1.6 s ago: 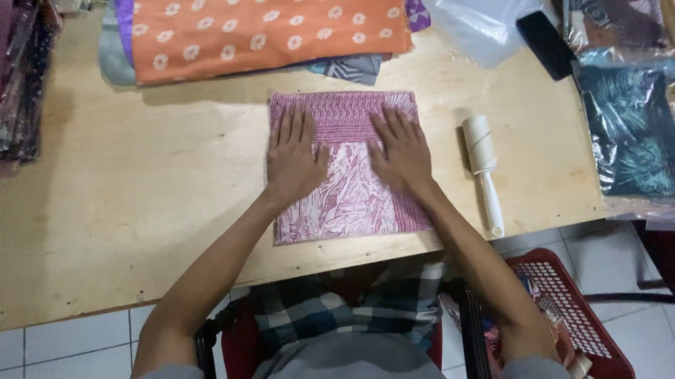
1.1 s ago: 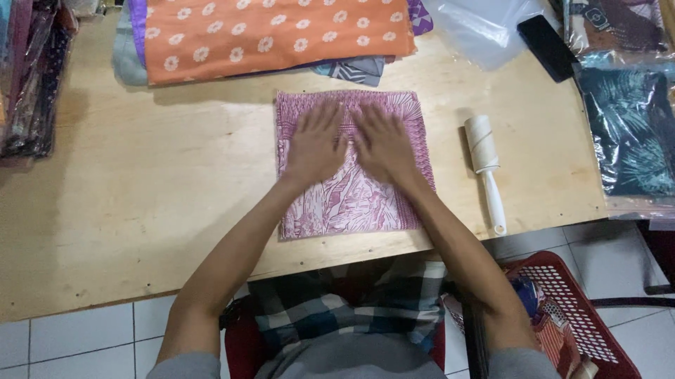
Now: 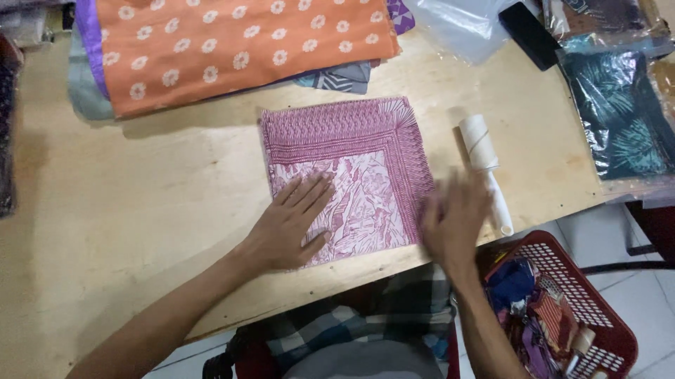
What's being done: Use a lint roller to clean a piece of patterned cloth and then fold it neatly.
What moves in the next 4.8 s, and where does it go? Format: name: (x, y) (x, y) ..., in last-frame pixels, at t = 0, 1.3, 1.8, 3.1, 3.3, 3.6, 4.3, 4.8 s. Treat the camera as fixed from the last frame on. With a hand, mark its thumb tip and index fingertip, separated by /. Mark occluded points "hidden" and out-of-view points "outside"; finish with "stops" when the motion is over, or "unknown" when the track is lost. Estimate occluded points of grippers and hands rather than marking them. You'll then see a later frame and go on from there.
white lint roller: (485, 166) (423, 247) (434, 226) (476, 233) (462, 211) (448, 208) (441, 140) (448, 100)
left hand: (328, 235)/(334, 189) (329, 253)/(315, 183) (322, 240)/(313, 176) (326, 249)/(325, 191) (381, 262)/(395, 224) (414, 256)/(441, 235) (413, 264)/(441, 240) (415, 260)/(434, 237)
right hand: (432, 192)/(452, 165) (409, 257)/(423, 273) (427, 245)/(431, 253) (475, 245)/(484, 248) (467, 223)/(476, 222) (466, 216)/(459, 207) (449, 144)/(453, 143) (452, 108)/(458, 105)

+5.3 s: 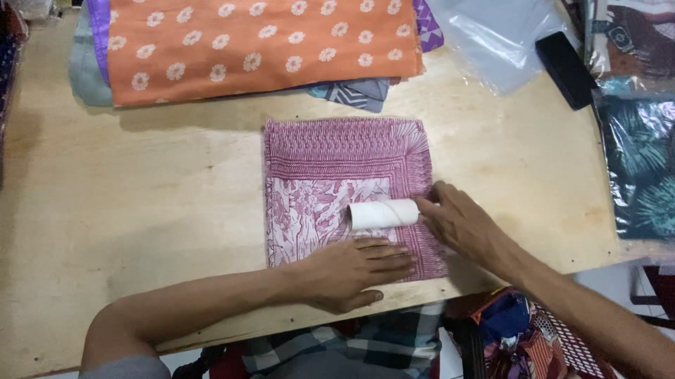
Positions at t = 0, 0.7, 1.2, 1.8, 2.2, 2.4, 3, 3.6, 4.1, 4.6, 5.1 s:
white lint roller: (413, 212) (402, 123) (385, 220) (359, 123) (361, 144) (346, 224) (310, 130) (324, 155) (324, 186) (312, 127) (371, 209)
left hand: (382, 298)/(410, 272) (385, 294)/(410, 266) (357, 295)/(382, 269) (357, 297)/(384, 270) (355, 300)/(379, 267) (346, 304)/(371, 271) (341, 299)/(368, 268) (340, 305)/(368, 279) (340, 302)/(367, 271) (339, 299)/(367, 269) (335, 302)/(363, 275)
right hand: (430, 218)/(414, 204) (411, 125)/(410, 121) (397, 220)/(381, 205) (365, 127)/(372, 121) (362, 149)/(366, 143) (355, 215)/(355, 209) (321, 133)/(322, 125) (332, 157)/(334, 154) (334, 191)/(338, 185) (323, 132)/(328, 126) (379, 212)/(377, 204)

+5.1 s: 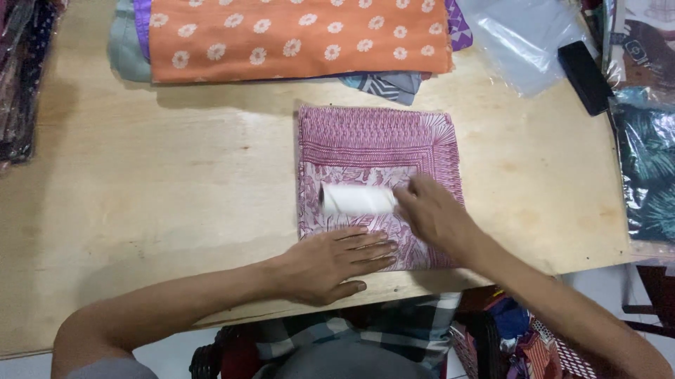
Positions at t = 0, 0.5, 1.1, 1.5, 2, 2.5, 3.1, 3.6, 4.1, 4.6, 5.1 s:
white lint roller: (392, 201) (376, 162) (375, 108) (414, 219) (407, 181) (406, 126) (451, 191) (448, 170) (458, 119) (461, 220) (468, 136)
left hand: (362, 287)/(389, 262) (362, 285)/(390, 256) (368, 287)/(394, 258) (378, 272)/(400, 257) (391, 273)/(419, 256) (391, 275)/(420, 255) (415, 257)/(443, 244) (418, 267)/(446, 254) (415, 267)/(445, 256) stops
right hand: (400, 204)/(398, 196) (383, 161)/(385, 159) (377, 109)/(385, 110) (426, 224)/(415, 213) (421, 183)/(412, 178) (413, 129)/(415, 125) (457, 197)/(458, 193) (456, 179)/(458, 176) (459, 131)/(468, 131) (468, 231)/(472, 225) (474, 147)/(479, 142)

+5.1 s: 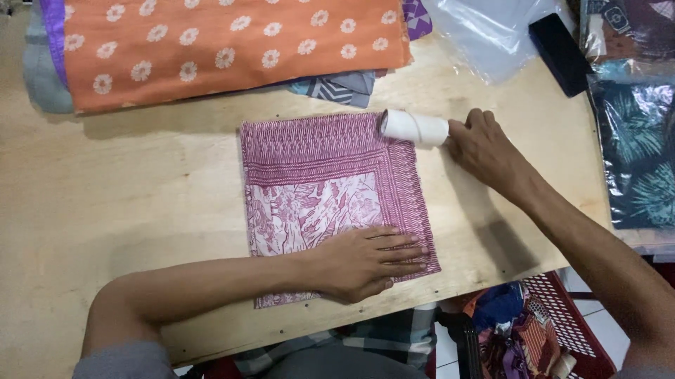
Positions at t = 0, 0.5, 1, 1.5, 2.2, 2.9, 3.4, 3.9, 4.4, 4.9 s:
white lint roller: (444, 133) (426, 187) (409, 182) (410, 116) (373, 192) (359, 140) (302, 167) (294, 95) (476, 139) (492, 159)
left hand: (388, 284)/(418, 268) (375, 287)/(406, 270) (369, 297)/(398, 272) (369, 293)/(397, 270) (344, 283)/(372, 258) (335, 282)/(359, 255) (331, 287)/(357, 260) (333, 279)/(360, 254) (314, 162)/(317, 128) (323, 194)/(323, 157)
right hand: (451, 144)/(456, 138) (436, 190)/(433, 187) (423, 189)/(415, 178) (422, 125)/(428, 125) (389, 198)/(377, 186) (366, 144)/(365, 139) (319, 168)/(315, 159) (305, 99)/(302, 90) (478, 152)/(485, 152) (382, 205)/(390, 165)

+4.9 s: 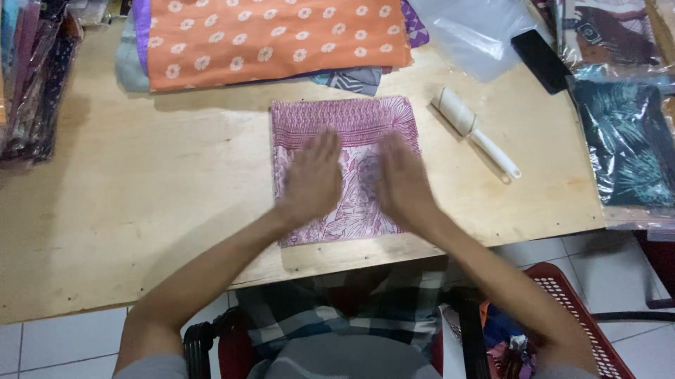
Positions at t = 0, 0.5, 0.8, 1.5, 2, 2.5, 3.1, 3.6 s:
pink and white patterned cloth: (351, 168) (351, 168) (351, 168) (351, 168) (351, 168) (347, 166) (320, 178) (350, 185)
white lint roller: (470, 127) (470, 127) (470, 127) (487, 132) (541, 126) (560, 122) stops
left hand: (330, 169)/(332, 137) (320, 143)/(312, 116) (298, 128)/(289, 101) (309, 245)/(325, 212) (280, 245)/(307, 218) (290, 203)/(304, 194) (283, 11)/(281, 22) (387, 132)/(386, 111)
right hand: (377, 166)/(384, 133) (372, 133)/(371, 109) (398, 137)/(410, 114) (495, 152)/(506, 149) (536, 155)/(556, 148) (382, 225)/(373, 202) (409, 186)/(402, 203) (450, 176)/(458, 162)

